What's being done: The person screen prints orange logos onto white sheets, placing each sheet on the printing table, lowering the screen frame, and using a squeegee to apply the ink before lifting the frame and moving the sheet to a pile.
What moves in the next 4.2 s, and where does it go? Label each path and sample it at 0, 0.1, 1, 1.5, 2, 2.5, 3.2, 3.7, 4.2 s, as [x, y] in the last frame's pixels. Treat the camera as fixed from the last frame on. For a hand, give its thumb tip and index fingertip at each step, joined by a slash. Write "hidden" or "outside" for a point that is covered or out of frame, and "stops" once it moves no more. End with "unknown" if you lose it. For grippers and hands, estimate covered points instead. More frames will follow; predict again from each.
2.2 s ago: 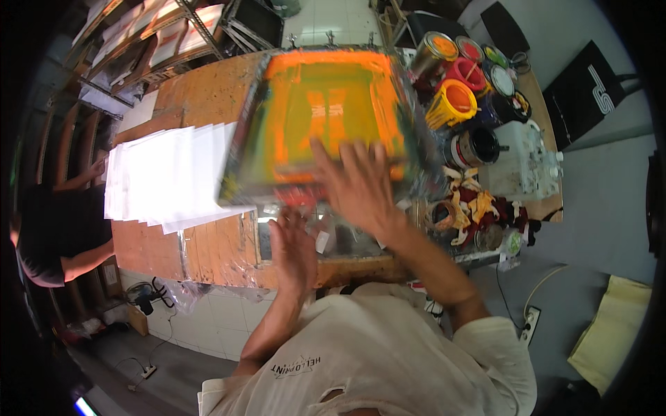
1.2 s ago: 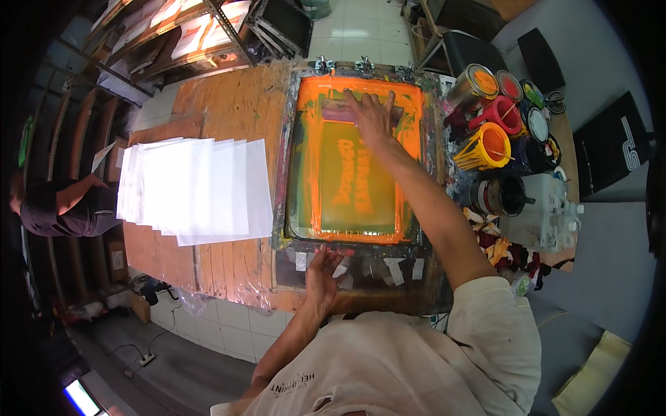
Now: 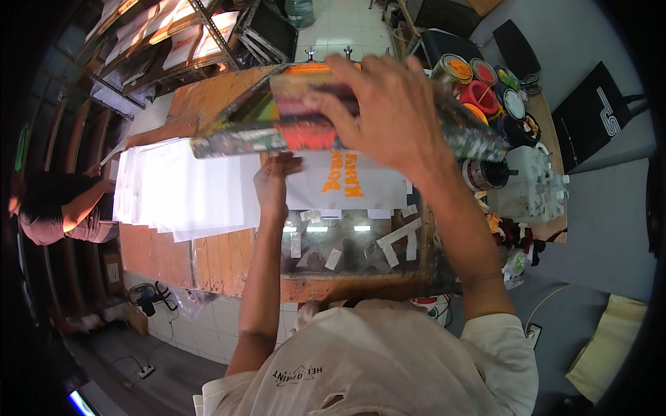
paint-stained screen printing frame: [338, 109] [341, 88] [306, 53] [308, 61] [334, 55] [319, 64] [342, 68] [337, 70] [378, 79]
wooden squeegee: [338, 94] [341, 63] outside [341, 16] hidden hidden hidden hidden hidden
white sheet: [346, 179] [344, 163] [150, 83] stops
white sheet: hidden hidden [230, 190] [278, 182] [339, 160] stops
left hand: [283, 158]/[291, 158] [279, 163]/[273, 167] [266, 221]/[257, 217] [308, 193]/[290, 177] [370, 181]/[362, 158] [373, 227]/[365, 201] [375, 228]/[366, 203] [377, 230]/[368, 205] [376, 242]/[370, 219]
right hand: [318, 103]/[334, 62] [318, 68]/[332, 35] outside/[345, 0] [320, 2]/[351, 12] [330, 3]/[348, 18] [325, 1]/[342, 14] [325, 0]/[343, 13] outside/[341, 11] outside/[343, 4]

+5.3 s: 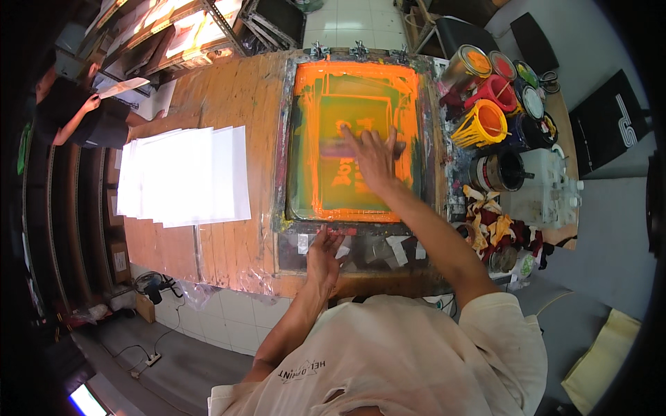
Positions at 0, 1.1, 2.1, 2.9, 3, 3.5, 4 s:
paint-stained screen printing frame: [356, 142] [350, 140] [356, 39] [393, 31] [397, 32] [358, 36] [369, 48]
wooden squeegee: [360, 149] [358, 145] outside hidden hidden hidden outside
white sheet: hidden hidden [356, 153] [177, 51] stops
orange rag: [497, 229] [497, 229] [497, 229] [497, 229] [497, 229] [501, 224] [282, 134]
left hand: [320, 225]/[331, 231] [327, 231]/[329, 237] [296, 159]/[290, 161] [469, 243]/[473, 233] [478, 243]/[483, 230] [497, 223]/[500, 215] [301, 138]/[287, 120]
right hand: [362, 152]/[345, 125] [363, 151]/[339, 125] outside [271, 43]/outside [266, 49]/outside [270, 27]/[289, 4] outside/[369, 3]

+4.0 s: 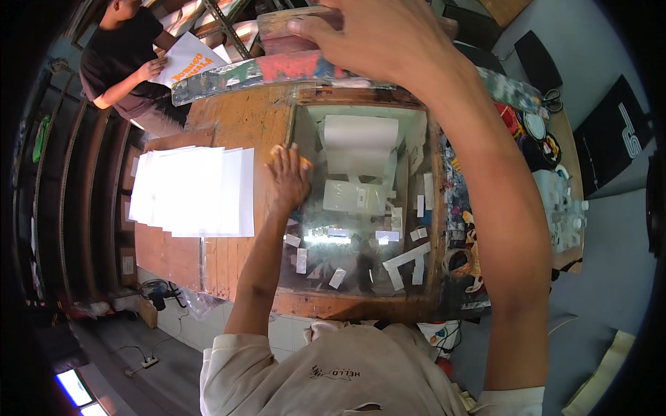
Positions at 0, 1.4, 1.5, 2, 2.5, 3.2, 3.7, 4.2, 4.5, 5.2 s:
paint-stained screen printing frame: [349, 78] [314, 90] [306, 87] [294, 80] [297, 86] stops
wooden squeegee: [338, 31] [309, 55] [311, 50] [318, 41] [322, 45] [323, 45] [324, 45] [324, 53] stops
orange rag: [289, 158] hidden hidden [347, 129] [276, 142] [338, 155] [332, 151] [325, 148] [322, 146] hidden
left hand: [307, 163]/[295, 144] [426, 137]/[424, 118] [433, 148]/[435, 127] [362, 148]/[360, 128] [300, 157]/[290, 138] [345, 171]/[339, 149] [340, 128]/[330, 114] [326, 128]/[318, 109] [331, 164]/[331, 143] [330, 128]/[326, 113]
right hand: [314, 21]/[348, 34] [312, 36]/[359, 46] [308, 36]/[355, 46] [310, 34]/[356, 45] [323, 38]/[368, 51] [328, 44]/[372, 58] [328, 42]/[373, 56] [332, 50]/[376, 64] stops

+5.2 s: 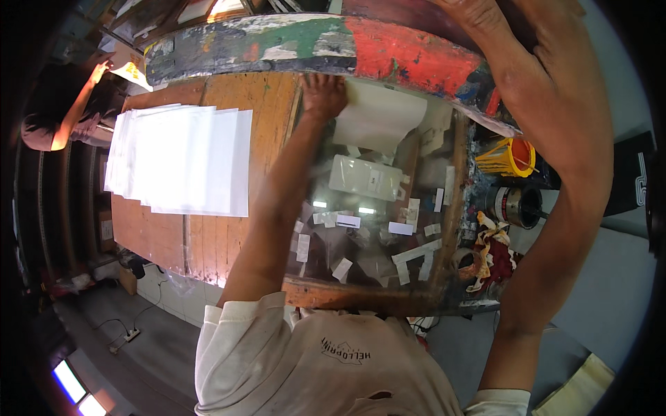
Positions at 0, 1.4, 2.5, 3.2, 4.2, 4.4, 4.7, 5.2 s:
paint-stained screen printing frame: [375, 52] [420, 65] [409, 61] [453, 61] [391, 48] [392, 50] [378, 45] [432, 61]
wooden squeegee: [432, 17] [405, 1] [425, 14] outside outside outside outside hidden
orange rag: hidden hidden [293, 100] [283, 172] hidden hidden hidden hidden
white sheet: hidden hidden hidden hidden [208, 162] [255, 168] [254, 156] [330, 143]
white sheet: hidden hidden hidden hidden hidden [209, 174] [208, 172] [237, 167]
left hand: [343, 94]/[340, 76] [449, 142]/[455, 128] [323, 115]/[313, 92] [290, 193]/[299, 173] [255, 192]/[233, 179] [297, 209]/[279, 191] [281, 185]/[276, 175] [369, 186]/[367, 161]
right hand: [461, 21]/[494, 65] [485, 24]/[511, 73] outside/[498, 50] outside outside outside outside outside/[473, 18]

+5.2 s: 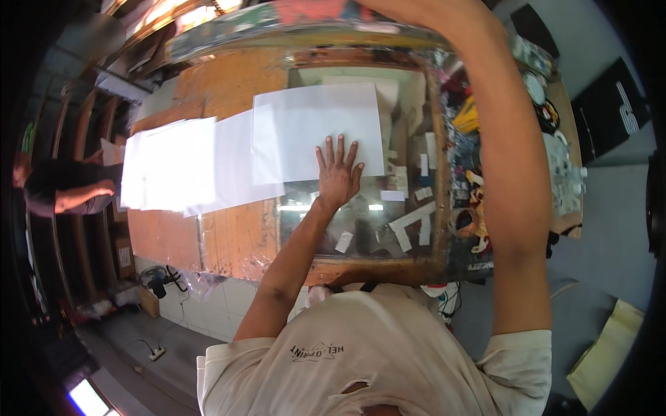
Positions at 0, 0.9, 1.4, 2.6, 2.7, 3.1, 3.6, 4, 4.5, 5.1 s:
paint-stained screen printing frame: [343, 29] [352, 42] [343, 42] hidden hidden [357, 119] [354, 128] stops
wooden squeegee: hidden hidden hidden hidden hidden [361, 144] [362, 190] [360, 109] [379, 58] [363, 172]
white sheet: [317, 132] [360, 141] [359, 143] [356, 144] [354, 144] hidden hidden hidden hidden hidden
left hand: [359, 165]/[353, 143] [383, 207]/[375, 182] [383, 208]/[377, 185] [389, 216]/[386, 193] [391, 224]/[389, 201] [317, 210]/[316, 179] [321, 213]/[335, 217] [322, 214]/[334, 221] [323, 219]/[332, 227] [328, 208]/[328, 215]

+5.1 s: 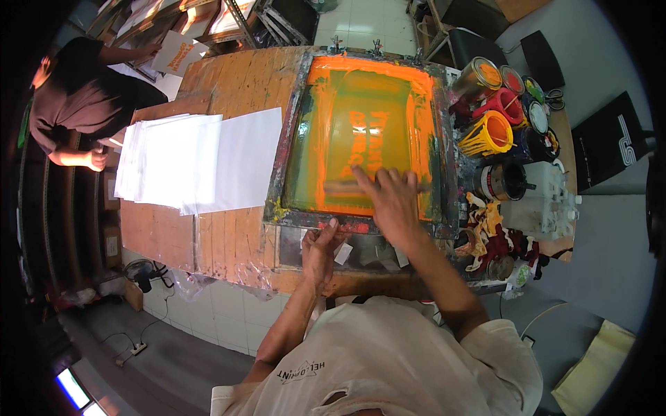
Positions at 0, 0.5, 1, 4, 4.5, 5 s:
paint-stained screen printing frame: [364, 140] [376, 119] [375, 52] hidden hidden [426, 67]
wooden squeegee: [371, 187] [380, 83] hidden hidden hidden hidden
white sheet: hidden [375, 174] [344, 140] hidden hidden hidden
white sheet: [239, 161] [239, 161] [239, 161] [361, 157] stops
left hand: [333, 220]/[331, 226] [305, 145]/[310, 148] [276, 143]/[270, 149] [384, 228]/[382, 203] [388, 230]/[384, 205] [390, 228]/[383, 205]
right hand: [376, 190]/[358, 163] [370, 86]/[387, 64] outside unknown

